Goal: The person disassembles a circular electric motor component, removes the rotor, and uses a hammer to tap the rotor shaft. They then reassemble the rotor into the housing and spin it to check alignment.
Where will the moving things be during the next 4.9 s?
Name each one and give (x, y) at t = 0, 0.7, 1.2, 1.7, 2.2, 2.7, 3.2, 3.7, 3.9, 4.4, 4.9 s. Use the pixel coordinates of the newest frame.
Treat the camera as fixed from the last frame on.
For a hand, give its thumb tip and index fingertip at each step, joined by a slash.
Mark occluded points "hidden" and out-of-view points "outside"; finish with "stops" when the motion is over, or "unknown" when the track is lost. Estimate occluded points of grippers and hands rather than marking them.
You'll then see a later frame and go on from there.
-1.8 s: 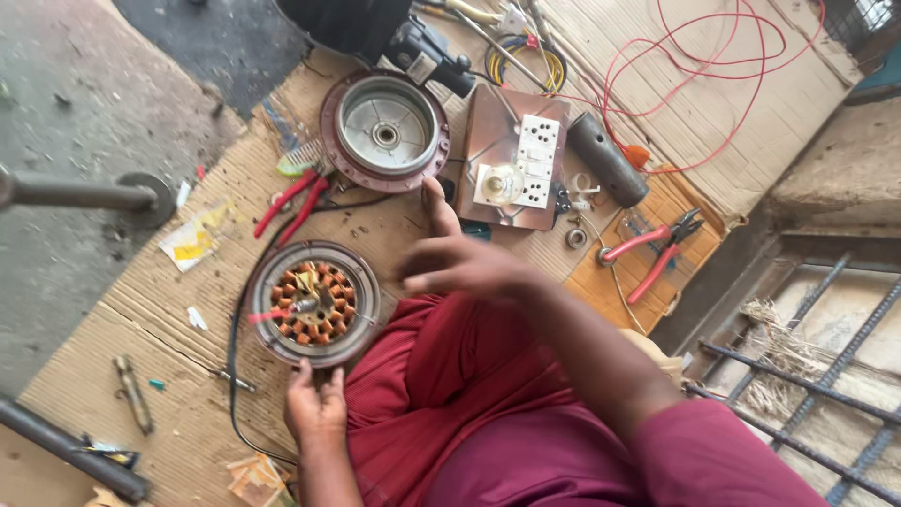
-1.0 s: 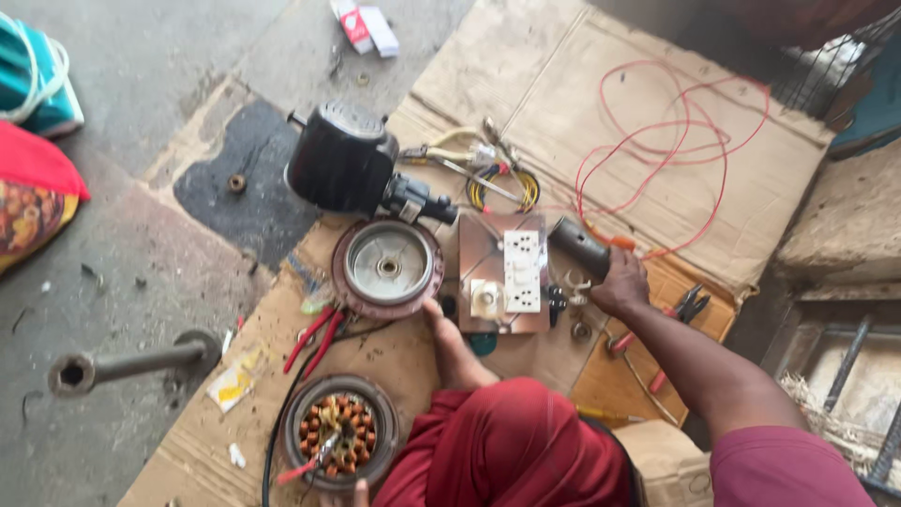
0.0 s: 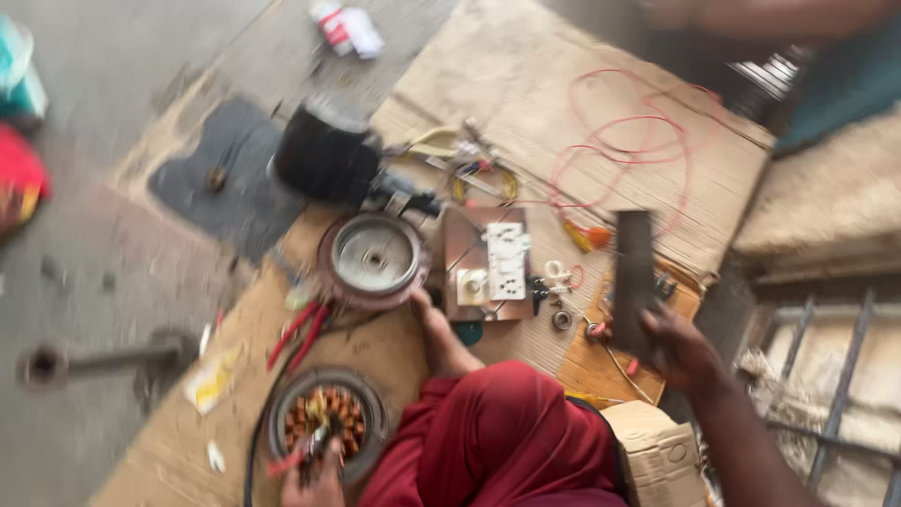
round fan motor with copper coils and shaft: (325, 422) (284, 457) (296, 476) (289, 502) (295, 505) (280, 505) (297, 499) (282, 503) (282, 497) outside (325, 495)
thick steel pipe with holes: (633, 282) (450, 477) outside outside outside outside outside (231, 500) outside (275, 459) (254, 478)
left hand: (331, 448)/(323, 439) (312, 428)/(285, 437) (292, 442)/(305, 472) (291, 463)/(295, 495) (298, 463)/(313, 482) (282, 465)/(274, 483) (296, 460)/(288, 482) (268, 466)/(276, 489) (277, 456)/(273, 490) (286, 470)/(283, 498) (328, 442)/(329, 456)
right hand: (647, 317)/(620, 300) (550, 468)/(521, 427) (442, 469)/(409, 375) (383, 459)/(330, 411) (390, 452)/(339, 409) (398, 439)/(355, 389) (386, 439)/(341, 407) (389, 427)/(355, 380) (359, 423)/(318, 382) (412, 399)/(388, 342) (397, 424)/(383, 350)

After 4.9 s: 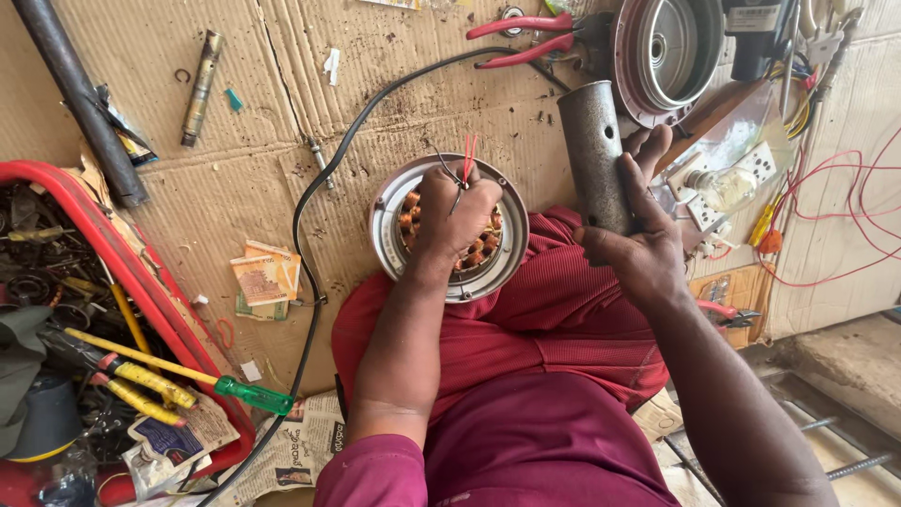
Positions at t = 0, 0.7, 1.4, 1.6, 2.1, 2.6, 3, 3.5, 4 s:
round fan motor with copper coils and shaft: (449, 227) (459, 207) (448, 208) (440, 212) (415, 204) (437, 195) (436, 203) (426, 196) (402, 196)
thick steel pipe with holes: (598, 166) (693, 123) (594, 159) (600, 190) (550, 180) (792, 105) (616, 157) (616, 169) (554, 162)
left hand: (485, 186)/(480, 199) (497, 188)/(477, 211) (476, 193)/(456, 212) (471, 175)/(457, 196) (483, 180)/(470, 204) (468, 167)/(445, 193) (469, 153)/(449, 177) (451, 150)/(443, 150) (477, 169)/(465, 186)
right hand: (581, 235)/(622, 159) (597, 221)/(655, 160) (573, 236)/(608, 166) (585, 255)/(617, 184) (555, 250)/(571, 177) (640, 217)/(673, 173) (615, 226)/(648, 142) (602, 223)/(620, 174) (562, 242)/(576, 168)

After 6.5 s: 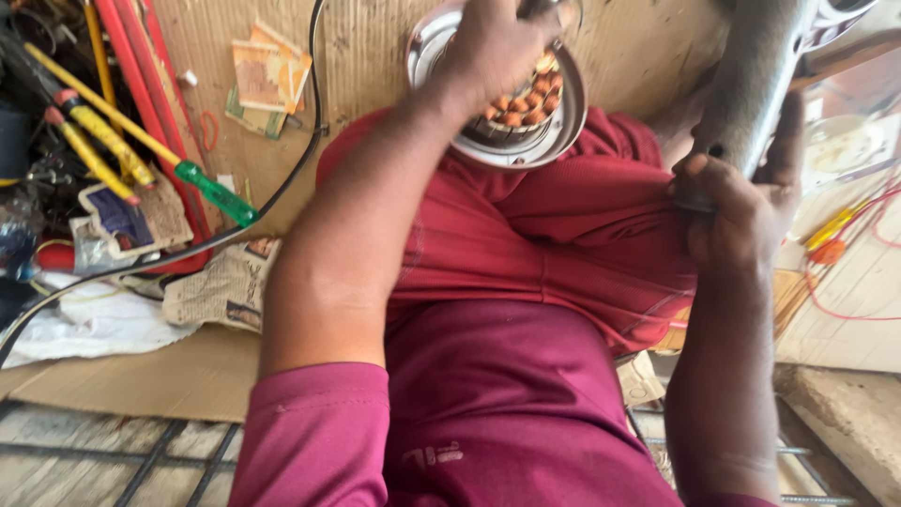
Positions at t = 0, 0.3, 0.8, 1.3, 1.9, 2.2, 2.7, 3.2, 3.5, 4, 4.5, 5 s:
round fan motor with copper coils and shaft: (500, 87) (488, 59) (524, 4) outside outside outside (493, 21) outside outside (482, 32) outside (491, 14)
thick steel pipe with holes: (746, 92) (804, 98) (717, 87) (673, 13) (812, 40) outside (660, 75) outside outside (685, 102) outside outside
left hand: (576, 2)/(554, 6) outside outside outside outside outside outside outside outside outside outside outside
right hand: (705, 168)/(782, 91) (789, 167)/(760, 126) (674, 179)/(778, 71) (638, 131)/(690, 57) (755, 77)/(837, 1) (673, 99)/(753, 1) (651, 127)/(706, 37) (686, 84)/(722, 32) (696, 115)/(784, 27) (661, 124)/(707, 71) (647, 113)/(709, 38) (765, 46)/outside

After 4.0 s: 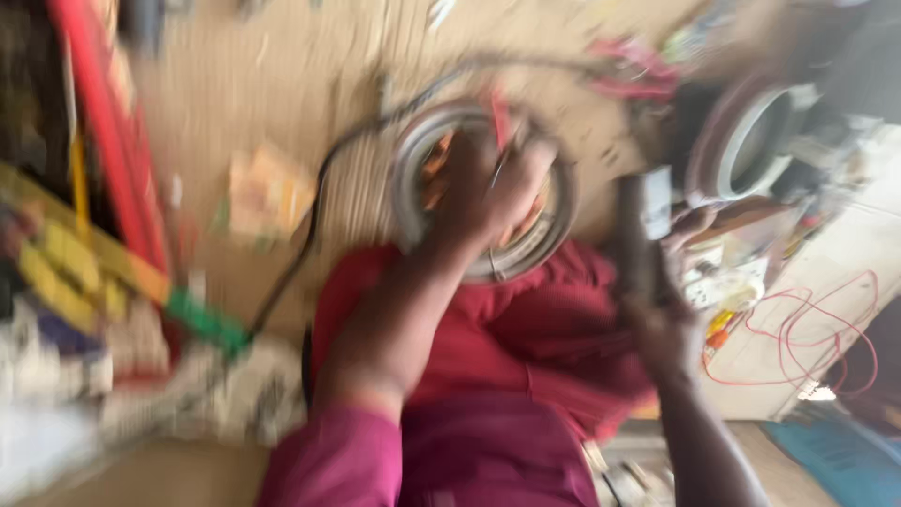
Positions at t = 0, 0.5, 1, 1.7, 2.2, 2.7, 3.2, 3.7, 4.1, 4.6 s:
round fan motor with copper coils and shaft: (483, 190) (498, 152) (486, 167) (497, 165) (500, 170) (505, 185) (476, 193) (460, 190) (472, 185) (446, 175)
thick steel pipe with holes: (643, 237) (668, 143) (823, 126) (677, 203) (669, 207) (667, 216) (635, 195) (632, 201) (636, 205) (642, 196)
left hand: (557, 134)/(547, 155) (567, 133)/(552, 163) (546, 139)/(540, 154) (591, 100)/(553, 131) (568, 113)/(552, 109) (549, 129)/(540, 122) (536, 132)/(516, 134) (512, 127)/(488, 129) (499, 127)/(482, 114) (463, 90)/(460, 92)
right hand: (625, 254)/(659, 212) (614, 244)/(660, 190) (721, 238)/(827, 163) (653, 255)/(704, 198) (644, 257)/(697, 200) (646, 260)/(690, 202) (609, 245)/(651, 203) (606, 253)/(626, 216) stops

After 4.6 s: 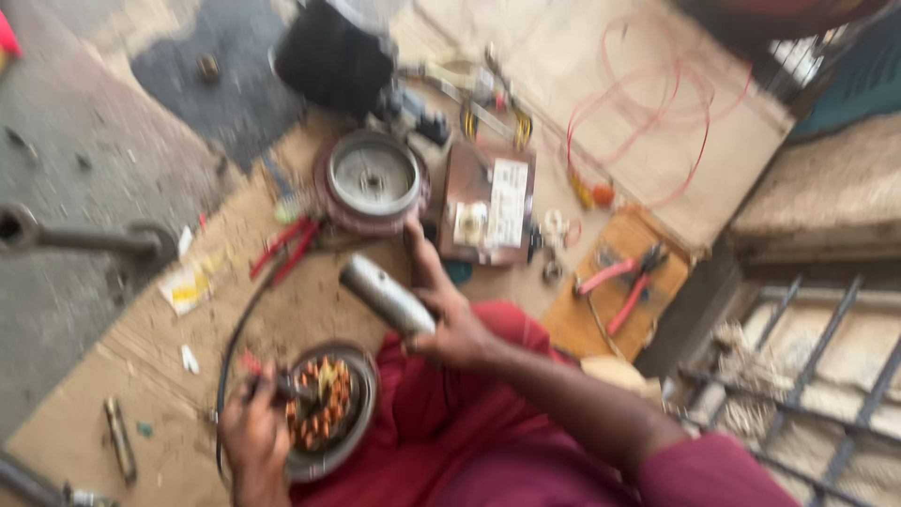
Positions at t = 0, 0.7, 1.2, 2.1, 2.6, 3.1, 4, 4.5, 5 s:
round fan motor with copper coils and shaft: (318, 408) (312, 413) (312, 417) (309, 398) (315, 403) (313, 405) (305, 408) (303, 416) (298, 424)
thick steel pipe with holes: (387, 297) (385, 309) (383, 312) (377, 306) (383, 307) (378, 305) (372, 305) (372, 313) (373, 316)
left hand: (263, 373)/(267, 371) (249, 374)/(260, 371) (242, 374)/(254, 372) (259, 348)/(262, 352) (256, 353)/(265, 359) (260, 351)/(264, 354) (252, 427)/(250, 412) (284, 379)/(278, 383) (271, 354)/(288, 389)
right hand: (412, 350)/(402, 307) (402, 357)/(402, 305) (401, 363)/(404, 308) (399, 355)/(396, 303) (403, 356)/(403, 300) (402, 353)/(398, 299) (394, 345)/(387, 297) (392, 352)/(385, 309) (394, 351)/(384, 323)

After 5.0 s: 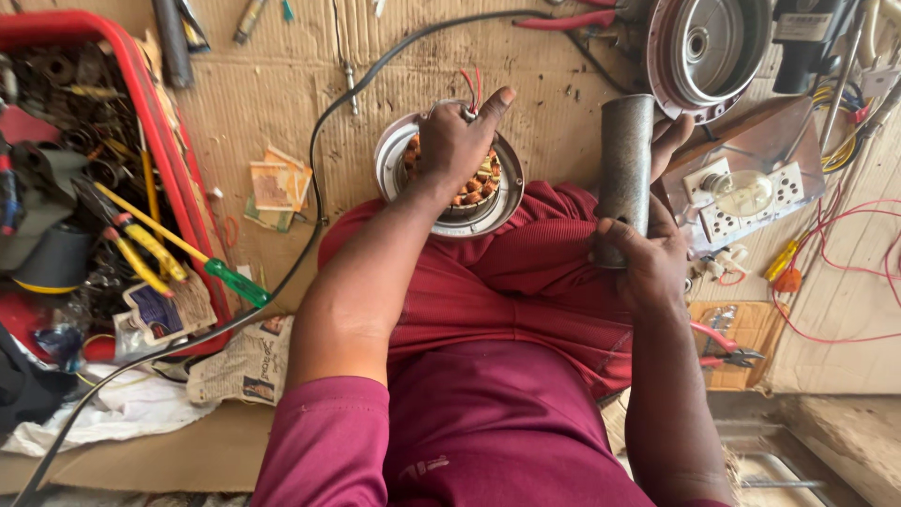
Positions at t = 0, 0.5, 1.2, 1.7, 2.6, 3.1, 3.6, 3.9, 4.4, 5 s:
round fan motor with copper coils and shaft: (452, 175) (462, 150) (437, 110) (431, 125) (422, 117) (410, 134) (421, 117) (416, 117) (428, 106) (429, 106)
thick steel pipe with holes: (624, 177) (635, 181) (704, 87) (595, 100) (767, 29) (617, 152) (597, 105) (627, 129) (615, 81) (815, 116)
left hand: (507, 98)/(473, 141) (485, 94)/(479, 107) (474, 76)/(478, 98) (469, 98)/(465, 110) (463, 70)/(462, 91) (461, 85)/(455, 116) (466, 83)/(469, 110) (460, 75)/(457, 94) (469, 73)/(472, 109) (485, 73)/(479, 103)
right hand: (605, 224)/(614, 193) (618, 231)/(631, 199) (590, 175)/(631, 131) (571, 186)/(624, 100) (668, 144)/(717, 95) (601, 215)/(647, 159) (575, 203)/(605, 139) (598, 201)/(641, 150) (619, 177)/(655, 114) (673, 140)/(761, 73)

